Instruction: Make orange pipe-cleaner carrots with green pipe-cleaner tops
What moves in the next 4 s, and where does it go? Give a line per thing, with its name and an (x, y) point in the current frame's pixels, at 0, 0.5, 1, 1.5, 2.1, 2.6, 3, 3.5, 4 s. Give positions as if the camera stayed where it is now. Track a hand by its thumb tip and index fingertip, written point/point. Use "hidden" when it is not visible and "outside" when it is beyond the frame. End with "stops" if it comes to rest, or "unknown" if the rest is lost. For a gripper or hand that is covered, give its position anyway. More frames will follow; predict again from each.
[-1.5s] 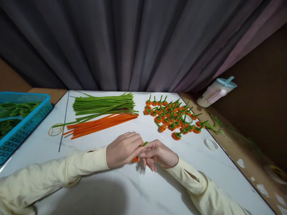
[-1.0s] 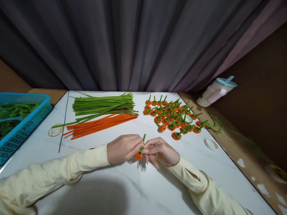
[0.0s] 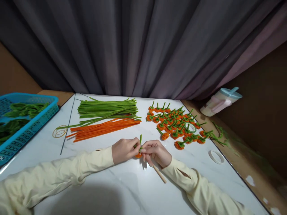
orange pipe-cleaner carrot with green top: (139, 153) (139, 156) (140, 156) (139, 160) (141, 156) (140, 159) (143, 147) (141, 146) (140, 148)
left hand: (139, 147)/(138, 149) (141, 149)/(138, 152) (144, 147)/(138, 152) (145, 150)/(135, 153) (139, 150)/(134, 155) (147, 149)/(135, 155) (140, 146)/(137, 151) (137, 146)/(135, 152) (138, 146)/(137, 151)
right hand: (142, 150)/(144, 154) (140, 154)/(144, 156) (141, 152)/(145, 156) (146, 161)/(142, 164) (144, 152)/(146, 158) (145, 163)/(143, 159) (150, 148)/(147, 148) (143, 147)/(143, 152) (143, 146)/(143, 152)

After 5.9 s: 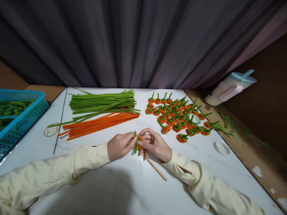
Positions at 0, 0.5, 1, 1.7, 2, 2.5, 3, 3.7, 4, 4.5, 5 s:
orange pipe-cleaner carrot with green top: (138, 142) (137, 140) hidden hidden hidden hidden hidden hidden hidden (137, 173) (137, 173)

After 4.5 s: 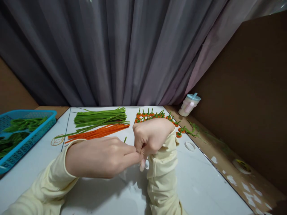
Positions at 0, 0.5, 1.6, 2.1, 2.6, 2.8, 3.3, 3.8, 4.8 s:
left hand: (123, 153)/(133, 165) (117, 151)/(136, 162) (150, 168)/(146, 175) (149, 163)/(150, 179) (150, 161)/(150, 182) (151, 161)/(150, 181) (147, 161)/(147, 179) (149, 161)/(149, 180) (150, 163)/(148, 187)
right hand: (140, 177)/(149, 164) (139, 173)/(154, 158) (151, 162)/(148, 159) (149, 165)/(147, 157) (149, 165)/(148, 157) (149, 165)/(148, 156) (149, 165)/(147, 156) (150, 165)/(147, 154) (149, 167)/(147, 150)

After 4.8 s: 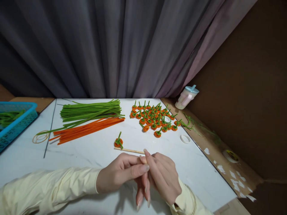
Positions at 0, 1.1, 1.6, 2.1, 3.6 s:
left hand: (148, 166)/(145, 193) (119, 163)/(125, 158) (119, 162)/(122, 162) (116, 170)/(121, 168) (117, 176)/(121, 177)
right hand: (146, 168)/(144, 150) (119, 158)/(126, 164) (119, 158)/(125, 171) (117, 170)/(125, 175) (119, 182)/(128, 191)

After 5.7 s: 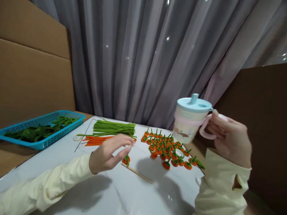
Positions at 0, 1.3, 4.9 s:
left hand: (128, 148)/(134, 146) (82, 175)/(101, 180) outside/(89, 214)

